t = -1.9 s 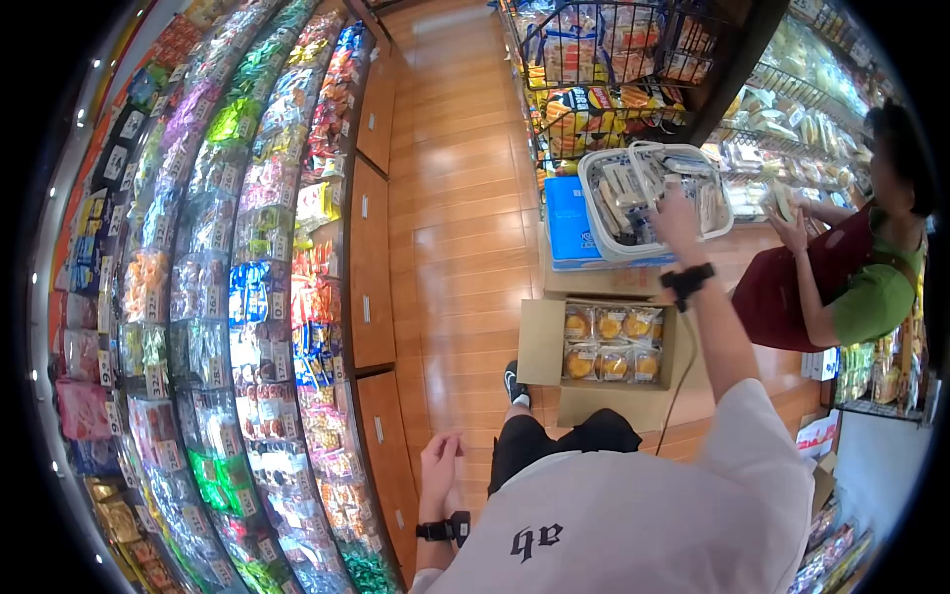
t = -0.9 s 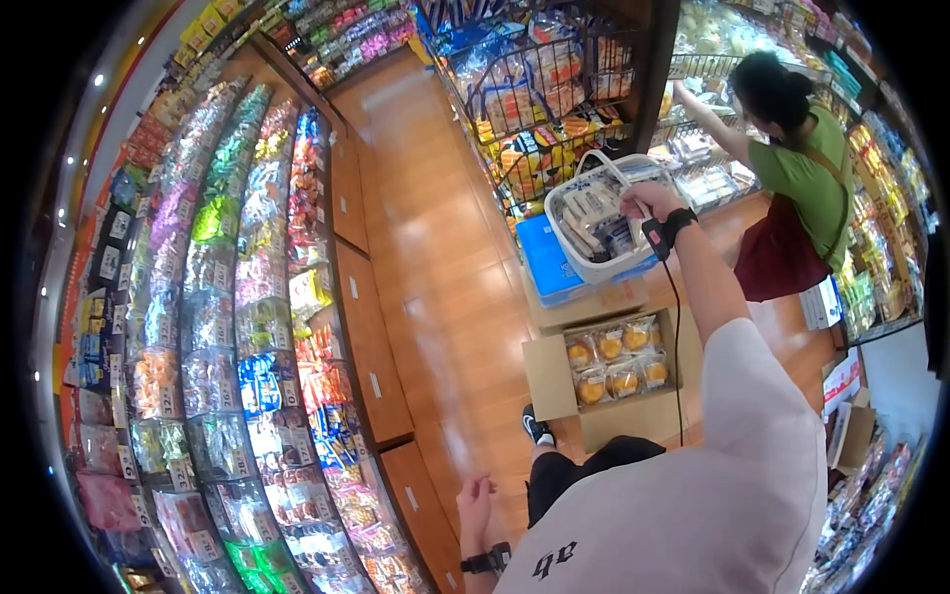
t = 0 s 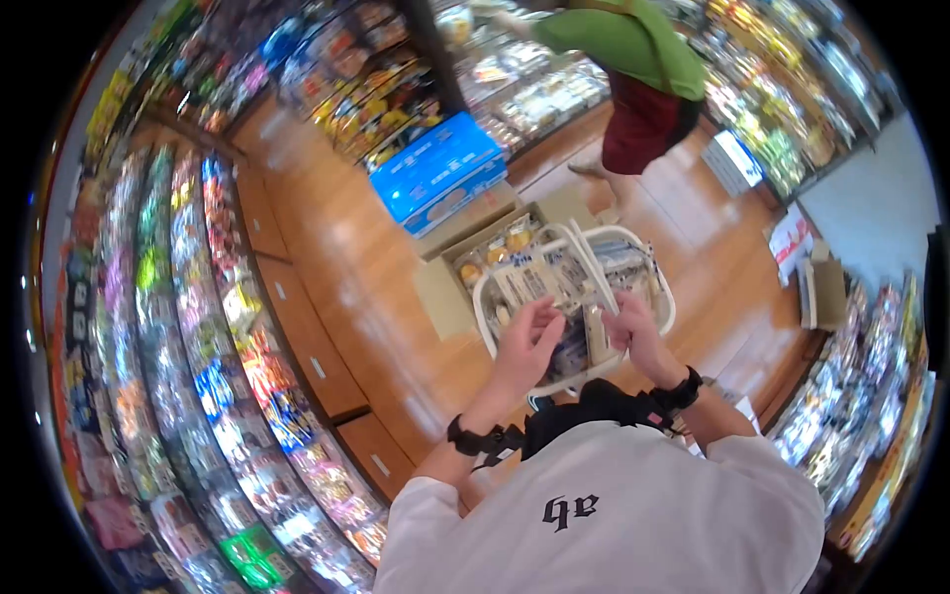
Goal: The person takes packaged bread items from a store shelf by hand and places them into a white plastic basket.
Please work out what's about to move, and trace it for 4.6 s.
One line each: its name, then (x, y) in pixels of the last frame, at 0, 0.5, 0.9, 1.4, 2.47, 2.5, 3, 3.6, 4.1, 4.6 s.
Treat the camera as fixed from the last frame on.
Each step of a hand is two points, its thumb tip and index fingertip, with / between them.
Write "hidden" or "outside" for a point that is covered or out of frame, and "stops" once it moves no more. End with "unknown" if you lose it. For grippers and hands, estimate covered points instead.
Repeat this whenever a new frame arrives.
white plastic basket: (572, 303) (816, 306) (854, 240) (856, 139) (810, 51) (810, 51) (807, 57) stops
clear bread pack with blue print: hidden (820, 303) (842, 245) (877, 161) (873, 96) (872, 99) (870, 103) (871, 108) (873, 89) hidden
left hand: (555, 321)/(556, 303) (812, 291)/(805, 294) (852, 240)/(848, 242) (852, 140)/(851, 141) (810, 53)/(808, 54) stops
right hand: (609, 315)/(603, 307) (813, 348)/(808, 329) (844, 261)/(847, 242) (881, 163)/(877, 160) (878, 97)/(879, 103) (877, 99)/(879, 106) (872, 101)/(868, 94) (873, 108)/(869, 103) (875, 94)/(877, 92) (873, 93)/(878, 97)

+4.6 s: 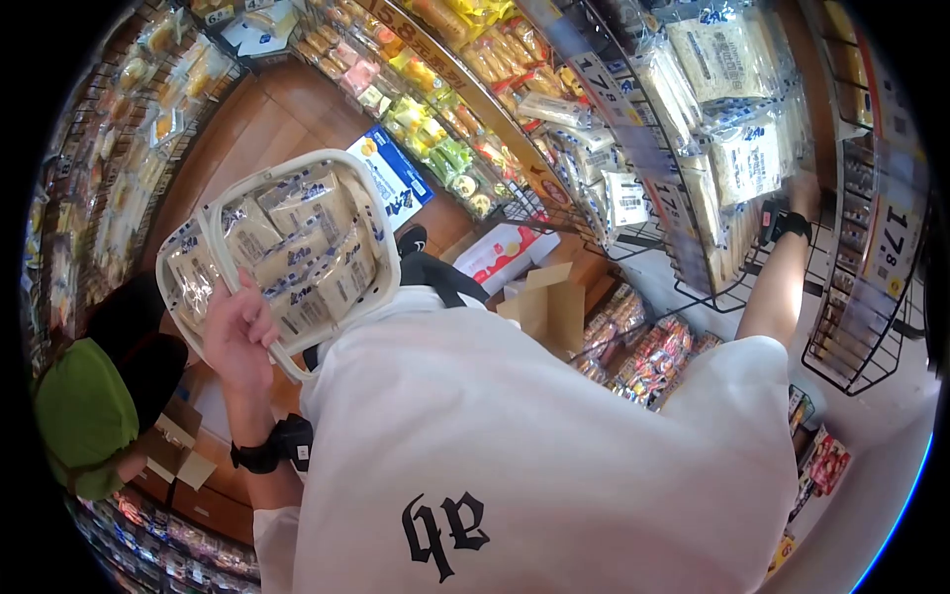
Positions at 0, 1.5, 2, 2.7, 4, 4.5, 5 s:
white plastic basket: (279, 260) (334, 275) (311, 268) (355, 269) (361, 271) (362, 254) (323, 262)
clear bread packs with blue print: hidden (486, 240) (563, 252) (508, 267) (441, 311) (450, 358) (778, 302)
left hand: (235, 291)/(246, 274) (310, 274)/(320, 252) (322, 261)/(334, 241) (310, 269)/(323, 254) (328, 282)/(339, 262) (335, 265)/(340, 244) (296, 272)/(302, 251)
right hand: (793, 164)/(802, 173) (515, 261)/(523, 258) (622, 279)/(631, 279) (515, 280)/(554, 229) (476, 316)/(463, 279) (502, 352)/(496, 335) (790, 323)/(803, 305)

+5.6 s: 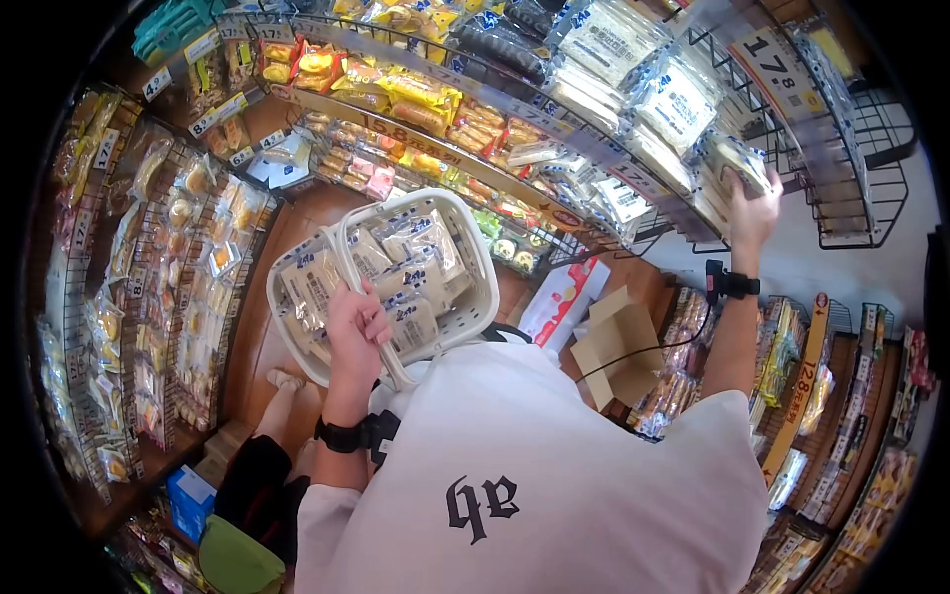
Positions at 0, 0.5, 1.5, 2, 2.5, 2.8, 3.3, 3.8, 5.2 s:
white plastic basket: (383, 287) (390, 288) (382, 287) (378, 286) (381, 289) (365, 297) (387, 284) (409, 281) (369, 304)
clear bread packs with blue print: (408, 309) (415, 310) (407, 306) (402, 304) (407, 306) (397, 307) (416, 301) (441, 294) hidden
clear bread packs with blue print: hidden hidden hidden (407, 243) (413, 245) (398, 253) (423, 235) (438, 230) (404, 264)
right hand: (727, 170)/(774, 166) (737, 175)/(757, 137) (728, 101)/(740, 90) (735, 122)/(741, 132) (731, 98)/(732, 82) (716, 159)/(729, 157) (434, 316)/(439, 253) (451, 297)/(444, 270) (754, 136)/(760, 137)

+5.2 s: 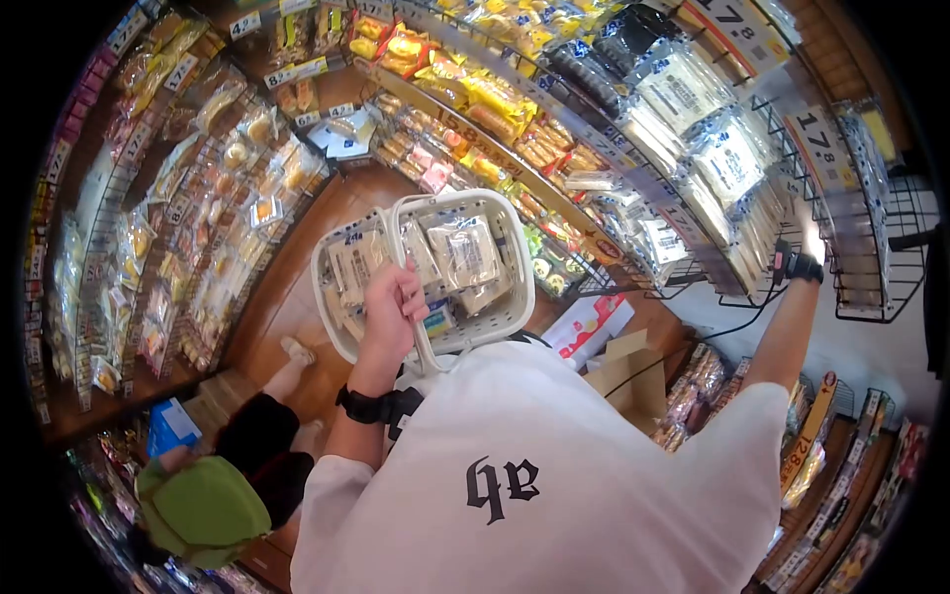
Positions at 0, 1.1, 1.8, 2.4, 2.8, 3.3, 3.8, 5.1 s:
white plastic basket: (423, 278) (425, 273) (443, 278) (434, 279) (427, 276) (429, 271) (426, 275) (445, 272)
clear bread packs with blue print: (465, 249) (468, 246) (511, 245) (481, 282) (476, 287) (475, 291) (463, 301) (784, 201)
left hand: (406, 272)/(411, 265) (405, 262)/(414, 258) (426, 267)/(433, 265) (436, 271)/(440, 268) (428, 269)/(431, 265) (419, 269)/(425, 266) (408, 274)/(413, 271) (417, 271)/(420, 264)
right hand: (795, 205)/(800, 207) (601, 280)/(595, 258) (529, 250)/(544, 224) (494, 283)/(509, 257) (481, 292)/(493, 261) (485, 312)/(488, 280) (461, 309)/(460, 284) (786, 207)/(792, 210)

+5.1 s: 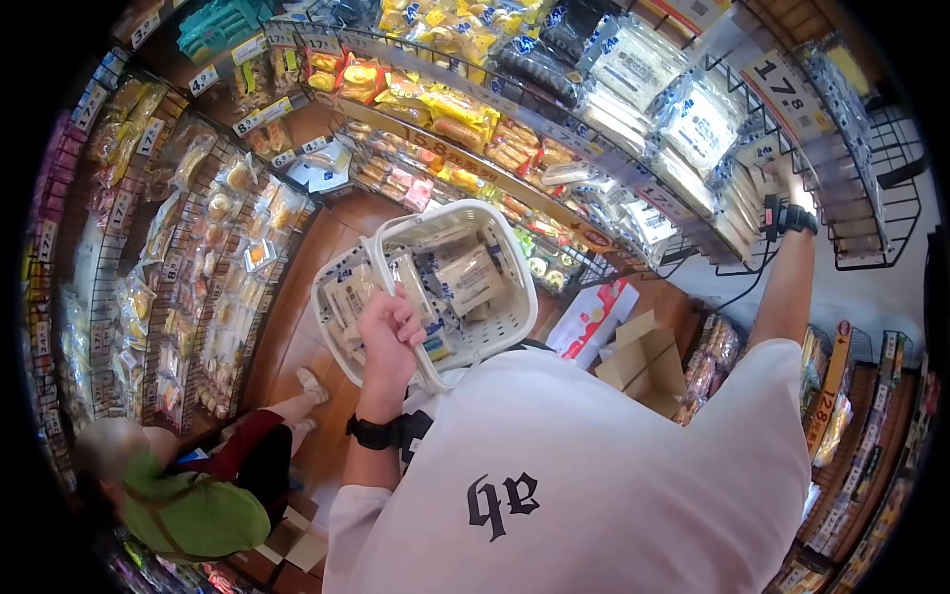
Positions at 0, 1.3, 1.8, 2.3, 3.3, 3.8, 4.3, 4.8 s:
white plastic basket: (425, 294) (449, 307) (430, 310) (441, 295) (470, 297) (471, 286) (477, 287) (478, 289)
clear bread packs with blue print: (350, 293) (384, 286) (369, 297) (377, 282) (436, 271) (506, 281) (766, 204) (764, 181)
clear bread packs with blue print: (469, 278) (489, 303) (469, 302) (486, 291) hidden hidden (503, 291) (507, 292)
left hand: (397, 297)/(400, 290) (440, 286)/(447, 281) (419, 294)/(426, 289) (429, 277)/(436, 276) (460, 279)/(465, 278) (467, 271)/(473, 270) (449, 279)/(457, 275) (446, 281)/(452, 276)
right hand: (766, 164)/(773, 165) (746, 173)/(759, 174) (757, 166)/(774, 171) (520, 291)/(517, 278) (458, 279)/(459, 268) (506, 290)/(519, 277) (761, 225)/(781, 194) (776, 185)/(780, 175)

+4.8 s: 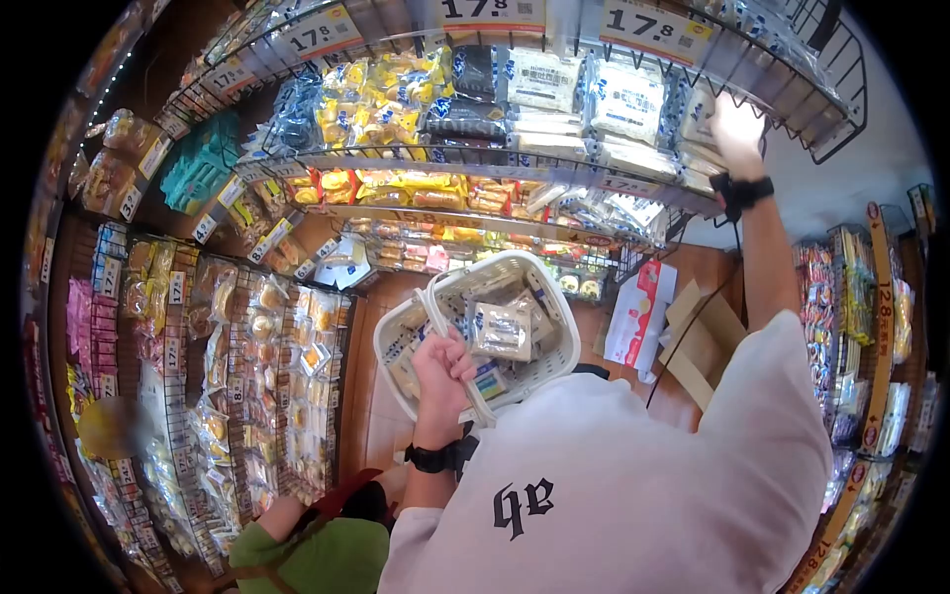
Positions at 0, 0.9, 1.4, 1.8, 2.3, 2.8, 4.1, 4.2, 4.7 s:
white plastic basket: (477, 336) (464, 342) (439, 344) (434, 346) (435, 347) (444, 346) (449, 350) (448, 354) (453, 367)
clear bread packs with blue print: (502, 330) (489, 331) (465, 330) (457, 332) (457, 333) (481, 330) (576, 221) (594, 149) (514, 97)
left hand: (447, 338)/(452, 333) (447, 341)/(450, 336) (431, 342)/(433, 337) (424, 341)/(427, 338) (424, 348)/(427, 344) (436, 350)/(436, 343) (428, 363)/(430, 356) (428, 365)/(430, 359) (433, 375)/(434, 369)
right hand: (720, 114)/(720, 101) (632, 114)/(620, 105) (631, 104)/(586, 64) (625, 101)/(588, 58) (554, 125)/(548, 98) (489, 332)/(485, 307) (571, 235)/(579, 185) (578, 161)/(589, 110) (514, 117)/(506, 78)

